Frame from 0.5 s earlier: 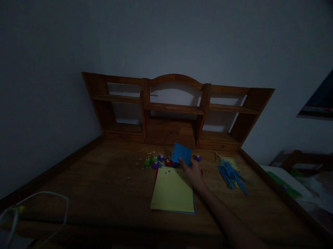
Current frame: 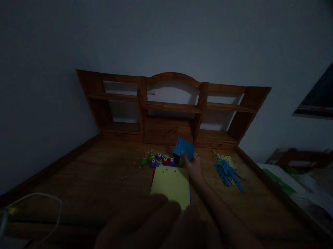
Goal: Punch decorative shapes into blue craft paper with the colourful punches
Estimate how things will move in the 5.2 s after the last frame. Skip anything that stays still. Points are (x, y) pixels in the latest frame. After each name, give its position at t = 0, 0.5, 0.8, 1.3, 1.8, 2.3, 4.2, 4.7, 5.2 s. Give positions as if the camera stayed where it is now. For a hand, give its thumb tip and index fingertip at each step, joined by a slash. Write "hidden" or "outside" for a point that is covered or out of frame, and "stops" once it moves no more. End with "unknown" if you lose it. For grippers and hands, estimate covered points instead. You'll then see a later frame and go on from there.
small blue craft paper: (184, 149) (207, 145) (205, 144) (204, 145) (205, 145) (205, 146) (199, 146) stops
right hand: (185, 153)/(186, 160) (206, 147)/(205, 153) stops

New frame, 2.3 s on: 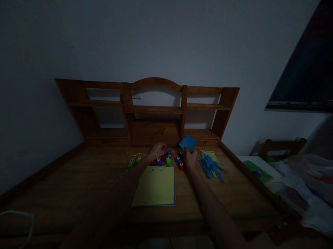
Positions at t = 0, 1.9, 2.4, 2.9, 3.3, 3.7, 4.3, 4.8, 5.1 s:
small blue craft paper: (188, 144) (183, 144) (182, 144) (181, 144) (181, 145) (173, 145) (163, 153) (161, 154) (161, 155)
purple craft punch: hidden (161, 154) (161, 154) (161, 154) (162, 153) (145, 144) (146, 156) stops
left hand: (167, 150)/(168, 148) (157, 153)/(162, 151) (166, 153)/(164, 154) (164, 153)/(164, 154) (165, 148)/(163, 148) (143, 140)/(146, 143) (144, 153)/(148, 153) (148, 159)/(150, 156) (148, 163)/(149, 155)
right hand: (187, 146)/(186, 151) (183, 147)/(182, 152) (182, 147)/(182, 153) (182, 147)/(181, 152) (181, 147)/(181, 153) (172, 150)/(173, 156) (161, 158)/(164, 164) (160, 158)/(163, 165) (159, 160)/(163, 166)

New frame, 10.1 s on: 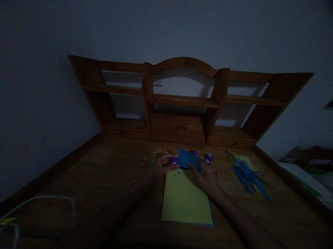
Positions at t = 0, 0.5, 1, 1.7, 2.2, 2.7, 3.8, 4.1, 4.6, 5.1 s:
purple craft punch: (174, 160) (174, 160) (175, 162) (175, 161) (175, 163) (176, 163) stops
left hand: (179, 166)/(177, 159) (179, 167)/(177, 159) (178, 168)/(176, 159) (179, 169)/(177, 159) (179, 171)/(177, 159) (179, 172)/(178, 160) (181, 177)/(178, 166) (180, 175)/(178, 165) stops
right hand: (191, 165)/(190, 169) (190, 165)/(191, 170) (192, 164)/(192, 167) (192, 166)/(192, 168) (192, 165)/(192, 169) (190, 167)/(190, 170) (190, 168)/(190, 171) (189, 168)/(191, 172) (188, 169)/(192, 175) (189, 168)/(192, 175)

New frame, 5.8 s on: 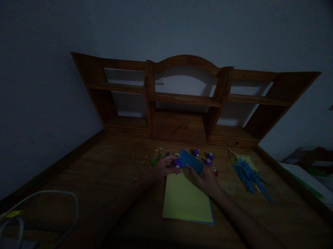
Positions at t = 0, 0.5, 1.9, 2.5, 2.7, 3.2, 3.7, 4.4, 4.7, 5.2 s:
right hand: (190, 167)/(192, 174) (190, 167)/(192, 174) (190, 168)/(194, 175) (190, 167)/(189, 168) (190, 167)/(188, 167) (192, 166)/(192, 171) (190, 166)/(190, 171) (190, 167)/(189, 168) (190, 168)/(187, 167) (189, 168)/(189, 171)

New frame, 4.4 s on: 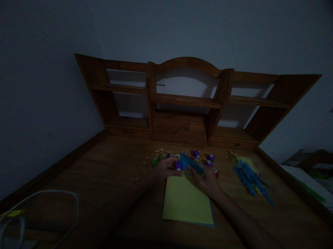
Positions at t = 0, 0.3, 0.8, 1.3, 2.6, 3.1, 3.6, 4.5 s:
small blue craft paper: (191, 164) (191, 165) (191, 164) (190, 166) (196, 160) stops
purple craft punch: (178, 166) (178, 166) (178, 166) (177, 167) (171, 157) (167, 159) (164, 158) (176, 176)
left hand: (182, 176)/(180, 165) (182, 176)/(179, 166) (183, 175)/(179, 167) (182, 173)/(179, 167) (175, 155)/(175, 156) (167, 148)/(171, 156) (166, 150)/(170, 157) (186, 184)/(187, 174)
right hand: (191, 168)/(189, 169) (191, 169)/(188, 168) (190, 169)/(190, 172) (188, 170)/(189, 175) (192, 166)/(193, 165) (191, 167)/(192, 170) (193, 164)/(196, 172) (193, 164)/(194, 170)

